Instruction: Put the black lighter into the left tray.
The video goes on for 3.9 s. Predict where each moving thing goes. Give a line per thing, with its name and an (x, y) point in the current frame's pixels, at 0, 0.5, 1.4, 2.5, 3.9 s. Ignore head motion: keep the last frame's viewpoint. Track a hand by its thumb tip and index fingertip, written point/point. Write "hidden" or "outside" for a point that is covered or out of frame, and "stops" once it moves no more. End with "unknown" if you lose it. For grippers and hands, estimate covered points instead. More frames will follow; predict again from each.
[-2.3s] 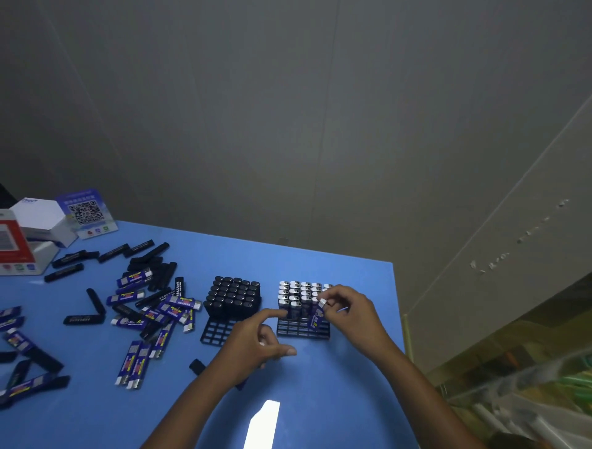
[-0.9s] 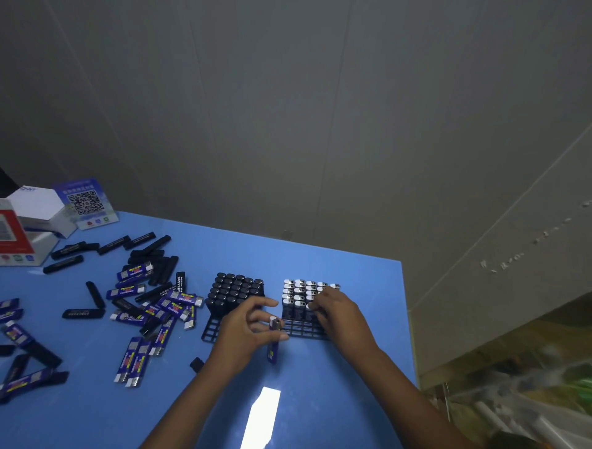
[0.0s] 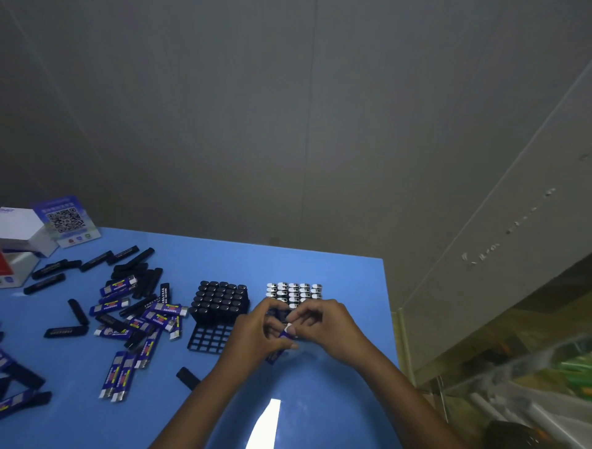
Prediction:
purple lighter with white cap: (282, 341) (312, 314) (304, 312) (303, 317) hidden
left hand: (300, 350)/(288, 312) (268, 318)/(245, 277) (264, 322)/(244, 289) (237, 350)/(220, 301) (90, 388)/(57, 340)
right hand: (291, 330)/(290, 323) (318, 311)/(313, 306) (314, 310)/(312, 311) (307, 314)/(304, 306) (116, 346)/(143, 289)

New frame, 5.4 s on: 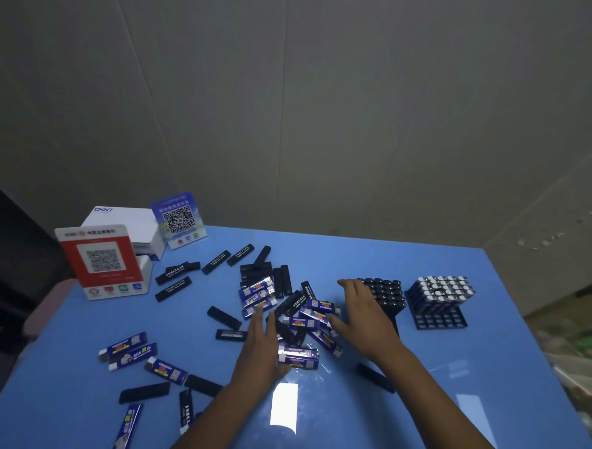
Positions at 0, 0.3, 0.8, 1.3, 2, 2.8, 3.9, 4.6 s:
purple lighter with white cap: hidden hidden hidden hidden hidden (297, 314) (445, 340) (465, 331)
bunch of purple lighters: (312, 333) (314, 331) (321, 330) (329, 319) stops
left hand: (297, 358)/(273, 305) (305, 360)/(294, 306) (320, 360)/(299, 291) (331, 345)/(312, 283) (298, 330)/(304, 302) (288, 312)/(283, 287) (436, 338)/(422, 303) (449, 336)/(432, 301)
right hand: (328, 310)/(339, 279) (331, 304)/(340, 274) (336, 302)/(342, 273) (345, 294)/(351, 266) (343, 288)/(347, 263) (339, 295)/(342, 273) (479, 319)/(474, 312) (476, 336)/(475, 326)

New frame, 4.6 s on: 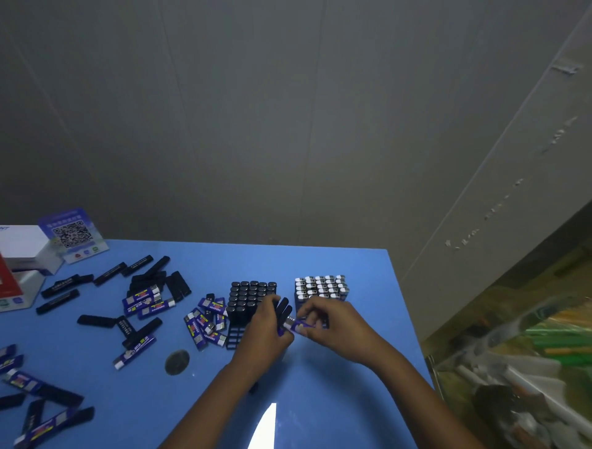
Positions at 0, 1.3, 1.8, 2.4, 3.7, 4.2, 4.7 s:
purple lighter with white cap: (300, 325) (347, 301) (347, 301) (345, 301) hidden hidden hidden
black lighter: (282, 307) (303, 309) (302, 311) (303, 312) (298, 320) (277, 296) (257, 307)
black lighter: (286, 314) (307, 314) (305, 316) (306, 318) (299, 331) (241, 327) (212, 335)
purple lighter with white cap: hidden hidden hidden hidden (289, 350) (227, 373) (198, 378)
left hand: (292, 331)/(283, 299) (311, 325)/(303, 297) (310, 328)/(299, 298) (312, 330)/(300, 300) (304, 342)/(293, 308) (246, 338)/(242, 307) (218, 343)/(217, 311)
right hand: (297, 328)/(300, 318) (349, 299)/(349, 295) (350, 298)/(352, 294) (350, 296)/(353, 298) (311, 308)/(312, 307) (287, 304)/(288, 296) (260, 312)/(258, 294)

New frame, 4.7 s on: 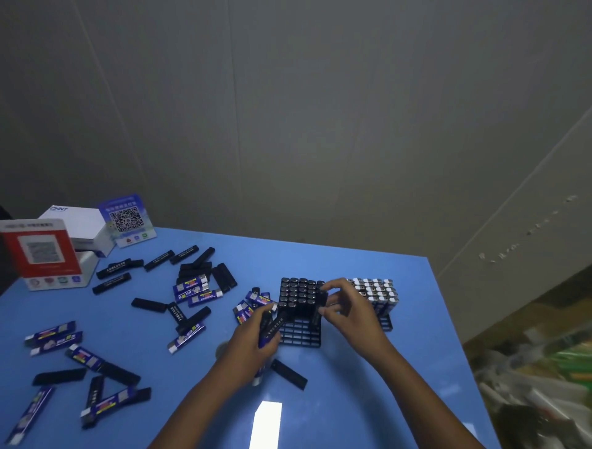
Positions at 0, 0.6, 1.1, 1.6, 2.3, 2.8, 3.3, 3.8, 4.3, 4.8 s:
black lighter: (320, 304) (312, 309) (306, 305) (303, 304) hidden hidden hidden hidden hidden hidden
black lighter: (273, 328) (264, 319) (260, 318) (258, 318) (287, 317) (307, 317) (307, 315) (321, 302) (317, 302) (315, 307)
purple lighter with white cap: (260, 368) (250, 362) (245, 361) (243, 360) (270, 355) (286, 350) (270, 350) (269, 346) (267, 343) (264, 342)
left hand: (280, 336)/(276, 305) (270, 328)/(267, 301) (264, 327)/(259, 298) (261, 326)/(256, 297) (294, 325)/(291, 297) (312, 331)/(308, 298) (293, 332)/(288, 302) (291, 327)/(289, 298) (290, 325)/(287, 296) (286, 323)/(283, 294)
right hand: (321, 310)/(322, 292) (310, 313)/(313, 308) (310, 310)/(308, 302) (308, 308)/(304, 306) (302, 307)/(301, 303) (321, 318)/(320, 313) (326, 318)/(329, 314) (327, 317)/(316, 278) (315, 307)/(318, 298) (310, 306)/(318, 304)

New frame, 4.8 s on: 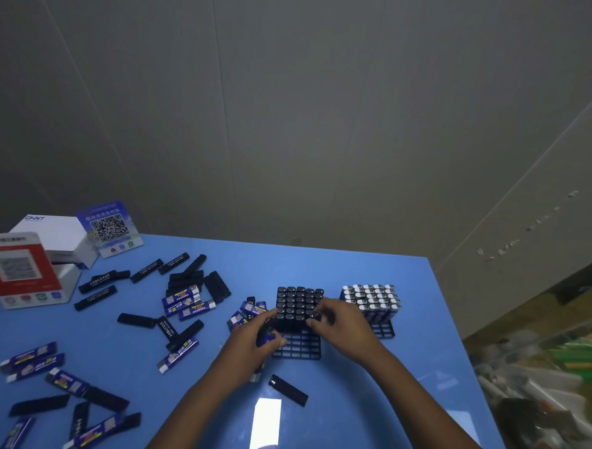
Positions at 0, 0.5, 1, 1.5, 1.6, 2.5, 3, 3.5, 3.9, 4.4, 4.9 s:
purple lighter with white cap: (261, 360) (260, 360) (256, 364) (271, 364) (278, 361) (380, 332) (381, 327) (369, 323) (360, 322) (356, 320) (354, 319)
black lighter: (264, 331) (264, 331) (262, 333) (272, 333) (277, 331) (365, 308) (335, 326) (324, 333) (322, 336) (318, 336) (314, 339)
left hand: (284, 339)/(279, 307) (283, 338)/(279, 306) (280, 344)/(275, 312) (296, 352)/(286, 313) (304, 346)/(293, 309) (392, 318)/(379, 291) (358, 326)/(345, 306) (331, 332)/(334, 312) (329, 334)/(331, 314) (325, 335)/(326, 315) (319, 342)/(320, 319)
right hand: (309, 318)/(317, 316) (319, 325)/(312, 316) (321, 323)/(311, 319) (321, 333)/(315, 325) (325, 338)/(318, 334) (384, 350)/(385, 346) (394, 328)/(391, 323) (369, 324)/(366, 317) (361, 315)/(367, 315) (357, 311)/(364, 314) (372, 335)/(369, 326)

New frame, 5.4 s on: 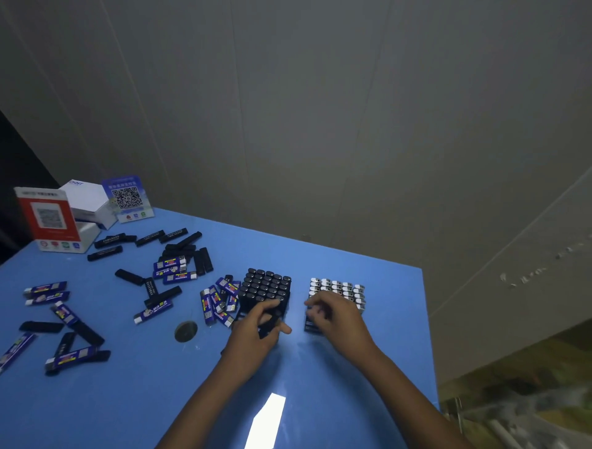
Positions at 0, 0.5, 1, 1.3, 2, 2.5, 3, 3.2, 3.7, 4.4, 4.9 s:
black lighter: (268, 325) (259, 325) (249, 310) (258, 300) (276, 316) (278, 311) (281, 304) (277, 304) hidden hidden hidden
left hand: (275, 327)/(278, 303) (268, 332)/(274, 303) (209, 293)/(211, 263) (212, 295)/(217, 264) (223, 292)/(222, 259) (219, 299)/(222, 268) (223, 304)/(212, 271) (219, 303)/(210, 275) (192, 308)/(181, 267) (170, 282)/(168, 236) (173, 266)/(180, 232)
right hand: (310, 311)/(307, 308) (265, 324)/(263, 314) (265, 316)/(265, 295) (262, 316)/(267, 282) (275, 319)/(278, 309) (282, 313)/(280, 312) (286, 306)/(282, 303) (286, 307)/(282, 308) (243, 283)/(248, 270) (195, 268)/(210, 243) (197, 262)/(209, 244)

